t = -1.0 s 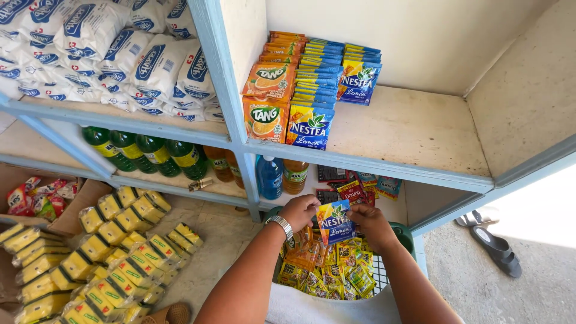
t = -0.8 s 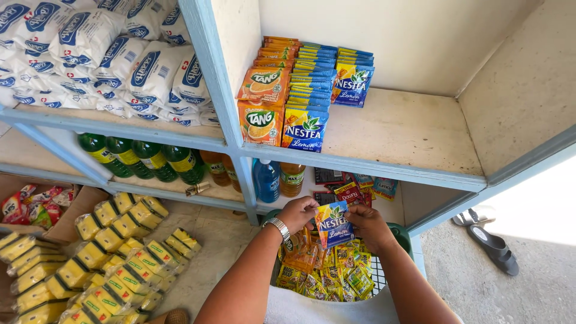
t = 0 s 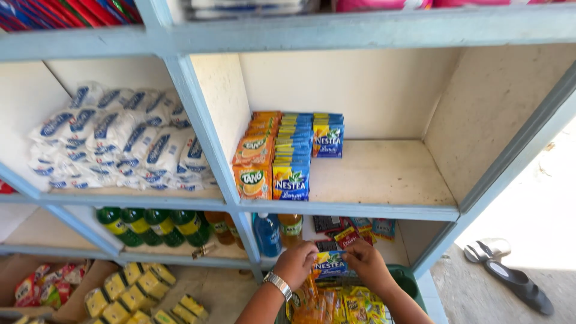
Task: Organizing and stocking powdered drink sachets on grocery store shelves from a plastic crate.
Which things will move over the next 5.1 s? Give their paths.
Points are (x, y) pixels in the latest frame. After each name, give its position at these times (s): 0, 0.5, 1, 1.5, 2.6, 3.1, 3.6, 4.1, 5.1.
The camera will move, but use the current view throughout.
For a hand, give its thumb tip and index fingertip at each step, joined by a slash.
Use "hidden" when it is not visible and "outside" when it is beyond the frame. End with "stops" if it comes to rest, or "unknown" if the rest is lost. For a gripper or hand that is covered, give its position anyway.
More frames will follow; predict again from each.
blue Nestea lemon sachet: (330, 264) (340, 170) (336, 144) (333, 141) (334, 141) (340, 146) (335, 139) (335, 139) hidden
blue Nestea lemon sachet: (291, 183) (291, 183) (291, 183) (291, 183) (291, 183) (291, 183) (291, 183) (306, 188) (340, 143)
left hand: (313, 253)/(313, 252) (321, 164)/(322, 161) (318, 136)/(322, 133) (317, 129)/(319, 128) (317, 125)/(316, 123) (330, 140)/(333, 137) (325, 140)/(328, 133) (329, 133)/(332, 128) (326, 139)/(327, 132)
right hand: (343, 253)/(345, 255) (357, 168)/(357, 169) (347, 137)/(349, 140) (341, 136)/(344, 137) (339, 152)/(343, 151) (336, 158)/(343, 154) (342, 145)/(344, 141) (309, 197)/(309, 188) (350, 140)/(351, 141)

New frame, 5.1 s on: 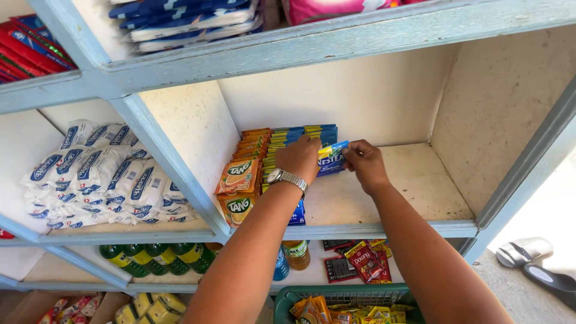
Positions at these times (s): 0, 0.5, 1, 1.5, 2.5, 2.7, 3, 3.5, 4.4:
blue Nestea lemon sachet: (331, 158) (321, 159) (322, 159) (325, 162) (308, 173) stops
orange Tang sachet: (309, 313) (309, 313) (309, 313) (309, 313) hidden hidden hidden outside outside
left hand: (315, 155)/(316, 147) (300, 154)/(302, 144) (302, 146)/(302, 143) (314, 156)/(318, 148) (295, 276)/(297, 271) (297, 278)/(298, 273) (311, 284)/(314, 278) (317, 291)/(320, 283) (324, 301)/(328, 291)
right hand: (344, 151)/(345, 152) (331, 161)/(334, 158) (333, 161)/(339, 155) (326, 178)/(317, 164) (319, 299)/(318, 293) (327, 307)/(326, 301) (336, 309)/(334, 301) outside outside/(342, 320)

